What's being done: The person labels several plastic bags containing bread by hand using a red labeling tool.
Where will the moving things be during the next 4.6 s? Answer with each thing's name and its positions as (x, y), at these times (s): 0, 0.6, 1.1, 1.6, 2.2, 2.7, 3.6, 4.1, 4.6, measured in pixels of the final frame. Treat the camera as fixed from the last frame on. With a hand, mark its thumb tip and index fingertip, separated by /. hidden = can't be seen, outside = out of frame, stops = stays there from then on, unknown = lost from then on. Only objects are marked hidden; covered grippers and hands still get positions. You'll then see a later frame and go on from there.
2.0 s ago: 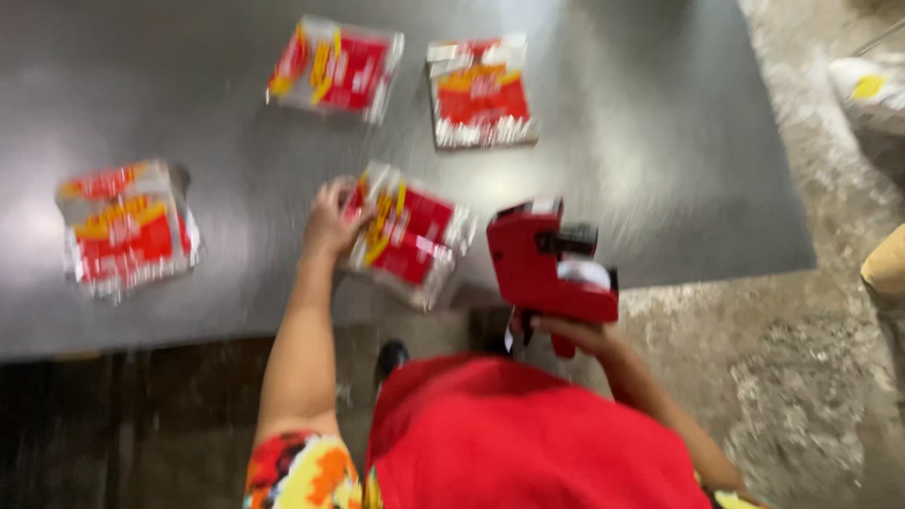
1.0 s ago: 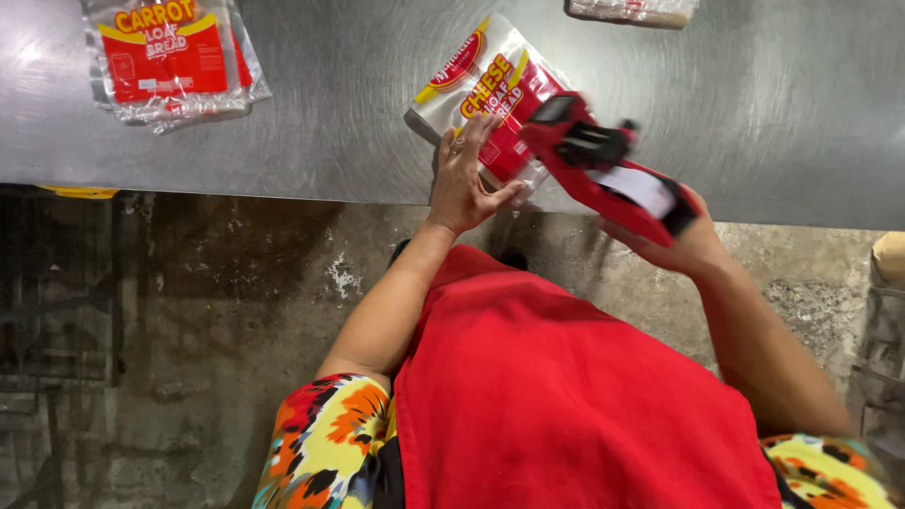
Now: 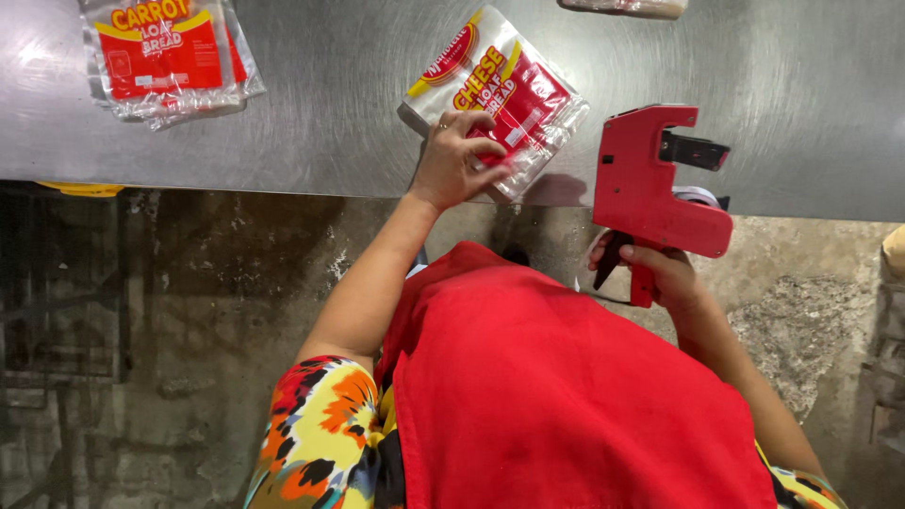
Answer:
red labeling gun: (651, 191) (628, 184) (608, 167) (629, 172) (647, 175) (573, 169) (660, 175) (577, 162) (656, 162)
left hand: (506, 179)/(500, 155) (466, 112)/(475, 103) (465, 109)/(478, 101) (504, 161)/(499, 135) (491, 148)/(493, 135) (479, 111)/(467, 102) (478, 161)/(492, 138) (471, 111)/(473, 87) (507, 164)/(503, 150)
right hand: (626, 251)/(607, 238) (629, 253)/(616, 262) (601, 223)/(607, 217) (635, 231)/(628, 214) (629, 247)/(613, 227) (590, 214)/(595, 170) (652, 245)/(630, 228) (593, 209)/(601, 176) (641, 233)/(631, 222)

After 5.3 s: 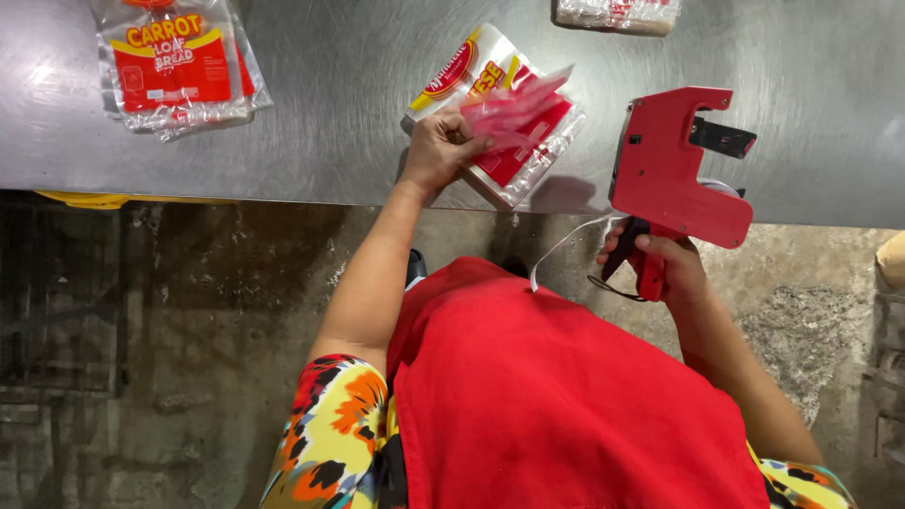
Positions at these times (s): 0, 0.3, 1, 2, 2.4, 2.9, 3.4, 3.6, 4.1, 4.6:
red labeling gun: (669, 180) (661, 181) (621, 169) (587, 180) (655, 170) (644, 188) (577, 168) (589, 171) (644, 170) (594, 176)
left hand: (491, 139)/(470, 149) (480, 114)/(461, 144) (503, 177)/(494, 149) (483, 143)/(496, 137) (511, 163)/(507, 147) (483, 165)/(491, 135) (467, 109)/(475, 101) (496, 181)/(491, 143) (485, 167)/(493, 136) (501, 183)/(503, 151)
right hand: (645, 242)/(623, 230) (641, 242)/(616, 231) (627, 232)/(620, 210) (608, 228)/(617, 197) (640, 236)/(640, 224) (662, 251)/(628, 244) (590, 218)/(594, 185) (605, 225)/(618, 167) (624, 237)/(614, 227) (625, 238)/(623, 189)

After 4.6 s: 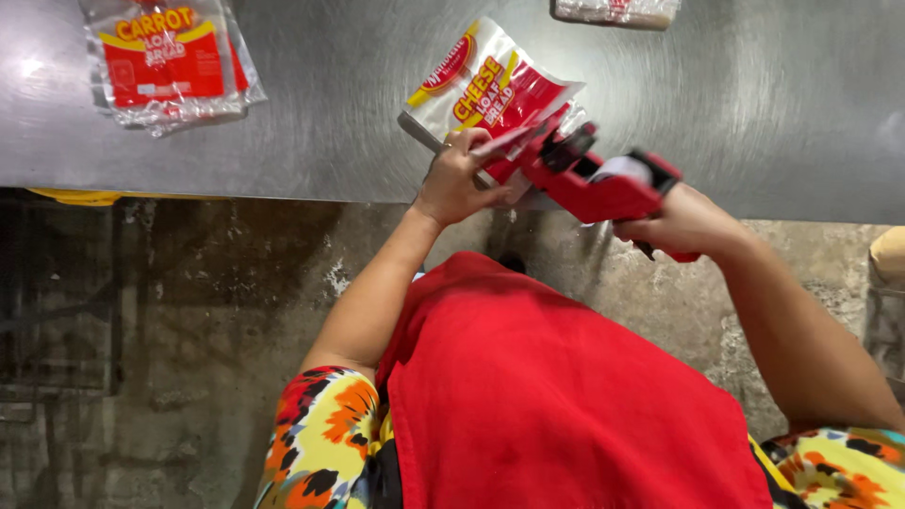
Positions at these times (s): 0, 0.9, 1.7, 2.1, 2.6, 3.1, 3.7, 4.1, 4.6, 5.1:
red labeling gun: (594, 177) (647, 186) (577, 183) (644, 174) (638, 167) (624, 168) (623, 164) (629, 166) (570, 182) (647, 169)
left hand: (500, 186)/(501, 154) (479, 165)/(493, 143) (479, 134)/(489, 125) (501, 159)/(499, 148) (492, 134)/(488, 130) (484, 115)/(476, 139) (506, 184)/(498, 150) (482, 155)/(486, 138) (482, 144)/(491, 135) (504, 185)/(504, 153)
right hand: (626, 238)/(624, 189) (636, 252)/(617, 239) (601, 227)/(612, 202) (635, 234)/(635, 222) (621, 232)/(610, 218) (613, 228)/(603, 216) (623, 232)/(621, 205) (617, 228)/(613, 218) (594, 229)/(605, 194) (623, 233)/(619, 225)

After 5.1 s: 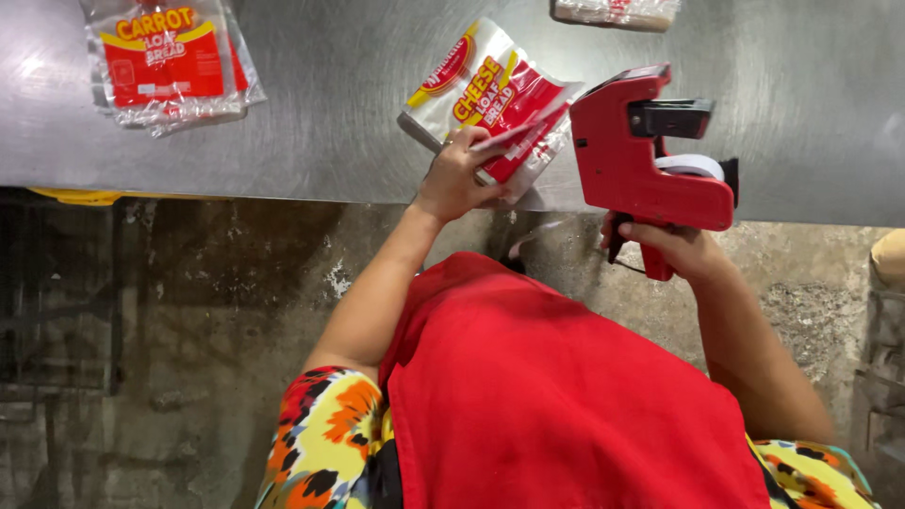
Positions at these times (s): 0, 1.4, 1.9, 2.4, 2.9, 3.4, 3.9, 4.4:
red labeling gun: (643, 167) (626, 184) (568, 180) (620, 176) (628, 189) (613, 197) (614, 197) (627, 194)
stack of cheese loaf bread bags: (489, 106) (485, 110) (491, 117) (486, 110) (491, 114) (490, 116) (489, 119) (486, 124)
left hand: (500, 185)/(500, 152) (499, 171)/(492, 156) (468, 135)/(464, 126) (503, 183)/(494, 158) (501, 167)/(494, 157) (497, 166)/(491, 160) (481, 134)/(475, 146) (420, 94)/(357, 66)
right hand: (620, 232)/(616, 224) (621, 245)/(621, 232) (585, 223)/(589, 195) (613, 241)/(603, 228) (612, 249)/(598, 237) (600, 253)/(586, 242) (614, 258)/(590, 243) (616, 246)/(601, 239)

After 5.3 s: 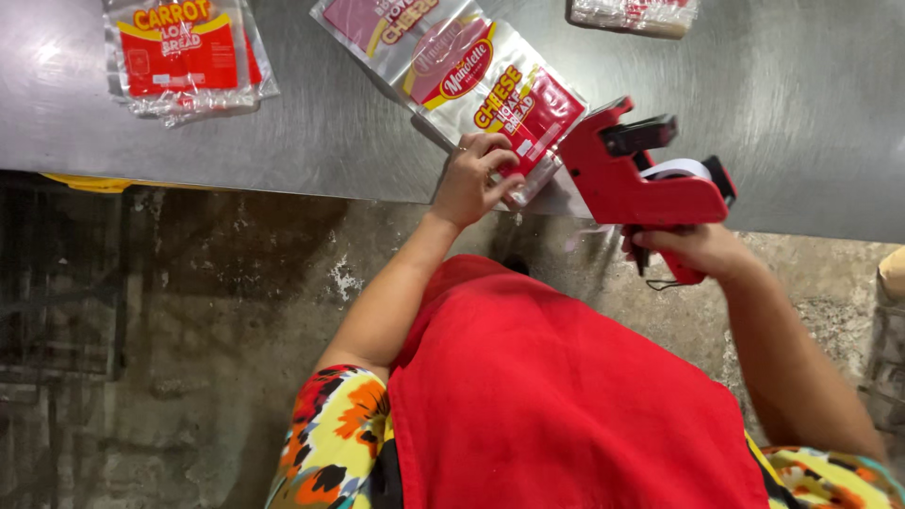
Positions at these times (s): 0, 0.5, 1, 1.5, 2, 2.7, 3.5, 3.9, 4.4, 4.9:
red labeling gun: (639, 180) (660, 180) (589, 181) (643, 184) (653, 176) (638, 182) (644, 175) (574, 177) (634, 182) (575, 177)
left hand: (519, 180)/(510, 164) (502, 137)/(499, 136) (483, 151)/(494, 144) (518, 174)/(510, 163) (506, 154)/(504, 149) (496, 124)/(490, 134) (500, 147)/(497, 145) (485, 146)/(493, 143) (517, 169)/(510, 158) (487, 128)/(486, 148)
right hand: (641, 243)/(633, 220) (636, 244)/(620, 229) (602, 229)/(604, 187) (640, 245)/(635, 226) (632, 240)/(618, 226) (620, 238)/(610, 225) (638, 240)/(639, 222) (595, 230)/(610, 195) (621, 239)/(622, 229) (591, 225)/(607, 200)

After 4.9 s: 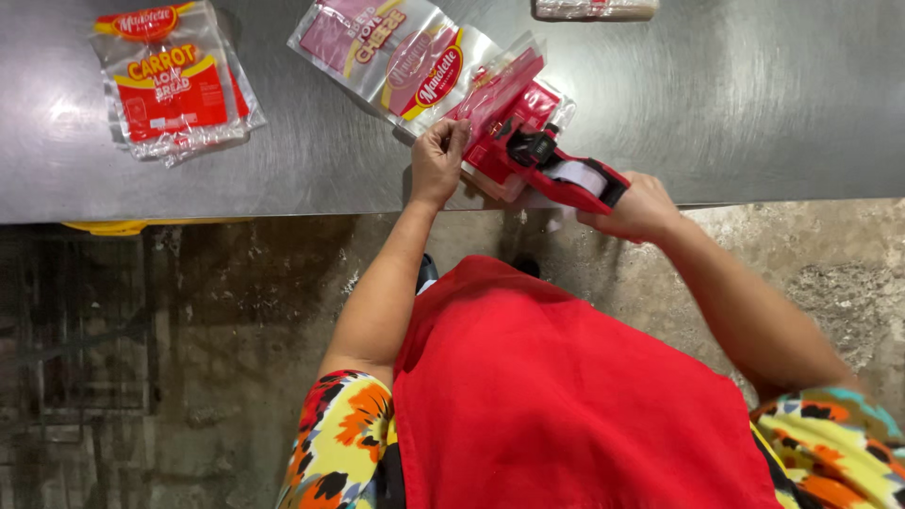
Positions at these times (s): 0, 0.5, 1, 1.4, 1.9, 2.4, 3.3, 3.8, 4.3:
red labeling gun: (559, 165) (613, 181) (632, 169) (643, 169) (632, 170) (607, 157) (635, 160) (599, 166) (611, 178)
left hand: (465, 124)/(466, 144) (476, 157)/(461, 133) (504, 183)/(497, 167) (503, 173)/(495, 165) (480, 133)/(474, 132) (483, 141)/(481, 122) (499, 166)/(491, 159) (470, 130)/(463, 134) (353, 86)/(356, 86)
right hand: (579, 213)/(593, 186) (613, 239)/(603, 227) (616, 233)/(600, 220) (622, 228)/(616, 220) (627, 237)/(603, 226) (603, 219)/(605, 202) (623, 216)/(621, 207) (594, 223)/(593, 211) (624, 240)/(615, 222)

